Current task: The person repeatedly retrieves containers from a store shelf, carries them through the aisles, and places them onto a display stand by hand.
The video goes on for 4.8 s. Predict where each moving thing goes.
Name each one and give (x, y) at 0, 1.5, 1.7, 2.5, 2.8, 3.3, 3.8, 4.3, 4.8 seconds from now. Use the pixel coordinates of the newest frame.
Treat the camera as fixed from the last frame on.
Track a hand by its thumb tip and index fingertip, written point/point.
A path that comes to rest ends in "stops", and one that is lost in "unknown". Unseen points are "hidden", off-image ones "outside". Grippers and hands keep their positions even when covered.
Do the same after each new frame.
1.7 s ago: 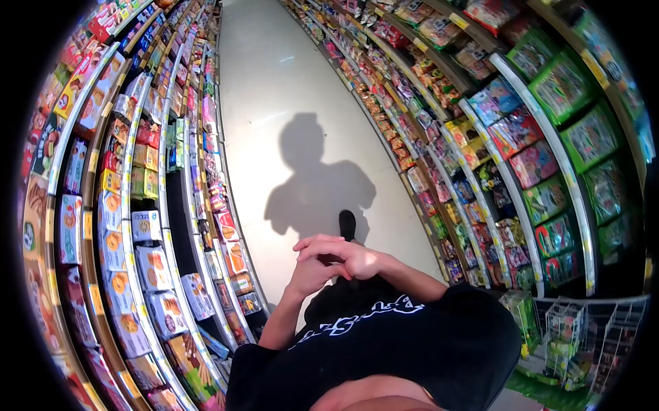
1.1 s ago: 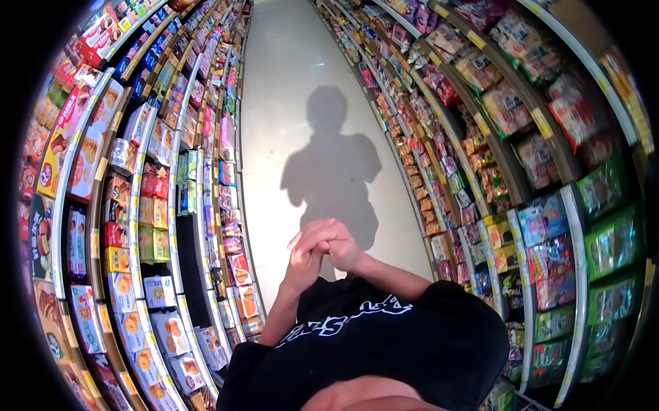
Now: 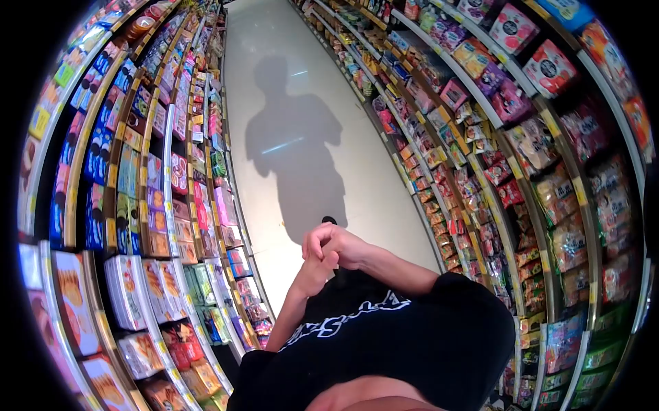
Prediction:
left hand: (331, 255)/(331, 228) (244, 31)/(242, 29) (234, 15)/(238, 21) outside outside outside outside outside outside
right hand: (322, 260)/(322, 257) (233, 24)/(235, 24) (230, 19)/(231, 20) outside outside outside outside outside outside

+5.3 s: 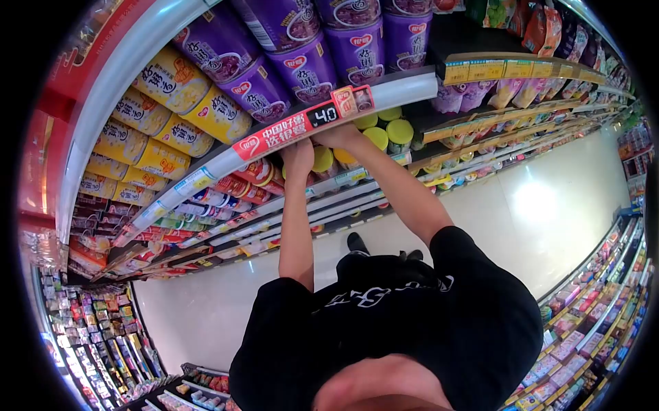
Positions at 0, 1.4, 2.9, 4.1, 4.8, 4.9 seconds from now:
left hand: (305, 127)/(296, 120) (586, 222)/(584, 227) unknown
right hand: (305, 132)/(305, 120) (595, 242)/(599, 231) unknown

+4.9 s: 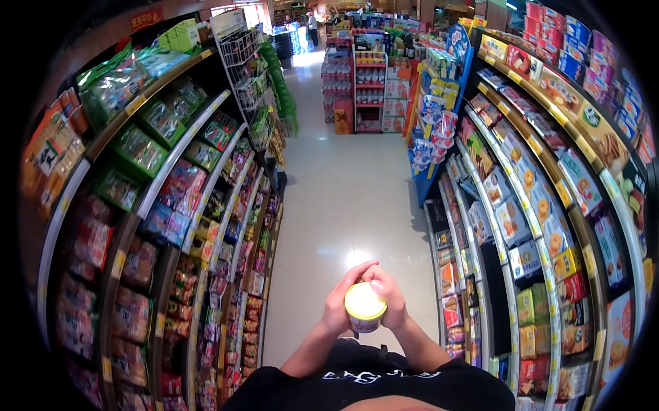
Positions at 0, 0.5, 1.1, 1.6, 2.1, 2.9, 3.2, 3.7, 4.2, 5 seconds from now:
clear jar with yellow lid and pink label: (364, 307) (343, 173) (350, 97) (350, 82) (347, 67) (364, 55) (367, 52) (370, 47) stops
left hand: (350, 274)/(374, 262) (332, 157)/(349, 156) (341, 89)/(351, 90) (345, 77)/(353, 79) (343, 64)/(349, 65) (360, 52)/(364, 55) (365, 50)/(369, 52) (366, 44)/(369, 46) (375, 48)/(371, 47) (376, 47)/(370, 44)
right hand: (375, 282)/(370, 286) (348, 151)/(344, 160) (353, 84)/(351, 90) (352, 73)/(350, 77) (348, 60)/(346, 64) (366, 51)/(363, 53) (370, 49)/(368, 51) (372, 46)/(372, 48) stops

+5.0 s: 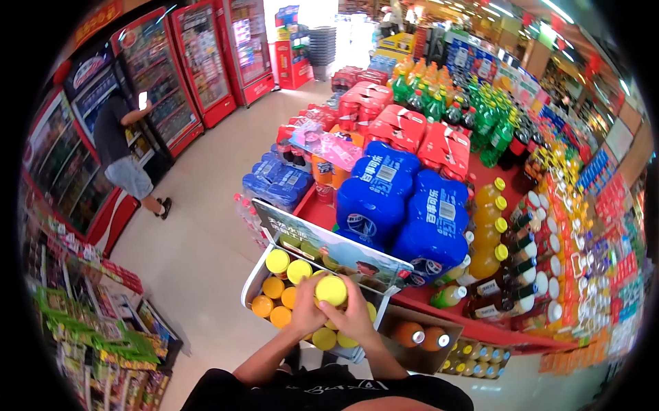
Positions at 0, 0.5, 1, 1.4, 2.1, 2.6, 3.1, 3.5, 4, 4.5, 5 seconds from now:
clear jar with yellow lid and pink label: (331, 293) (293, 274) (271, 292) (272, 290) (267, 286) (267, 286) hidden hidden hidden hidden hidden
left hand: (338, 306)/(325, 276) (306, 285)/(285, 263) (285, 299)/(261, 279) (276, 300)/(252, 280) (278, 300)/(257, 294) (195, 355)/(189, 340) outside unknown
right hand: (324, 303)/(341, 276) (303, 311)/(309, 279) (287, 309)/(295, 287) (268, 312)/(280, 290) (262, 321)/(277, 297) (182, 372)/(186, 345) outside unknown

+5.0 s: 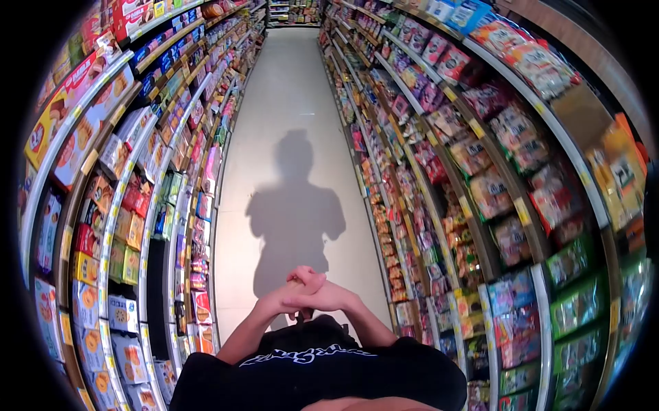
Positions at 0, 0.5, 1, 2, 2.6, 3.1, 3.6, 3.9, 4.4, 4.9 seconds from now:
left hand: (323, 275)/(316, 281) (305, 167)/(305, 169) (301, 84)/(304, 86) (294, 44)/(296, 53) (311, 27)/(312, 33) (317, 24)/(319, 21) (323, 22)/(325, 24) (330, 16)/(332, 19) (343, 11)/(345, 11) (346, 10)/(349, 8)
right hand: (287, 302)/(290, 283) (276, 179)/(281, 173) (283, 80)/(290, 86) (287, 39)/(288, 45) (303, 25)/(304, 31) (312, 17)/(312, 21) (317, 20)/(318, 23) (324, 13)/(327, 16) (339, 11)/(347, 11) (348, 10)/(350, 10)

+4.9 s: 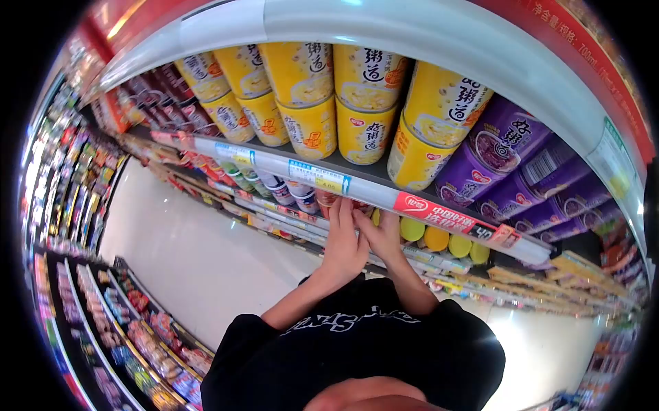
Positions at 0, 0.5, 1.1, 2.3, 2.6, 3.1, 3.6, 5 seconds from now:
red canister with yellow lid: (358, 210) (400, 260) outside outside outside hidden hidden hidden
left hand: (363, 230)/(347, 193) (359, 271)/(372, 253) outside outside outside unknown
right hand: (355, 211)/(359, 194) (368, 259)/(401, 254) outside outside unknown

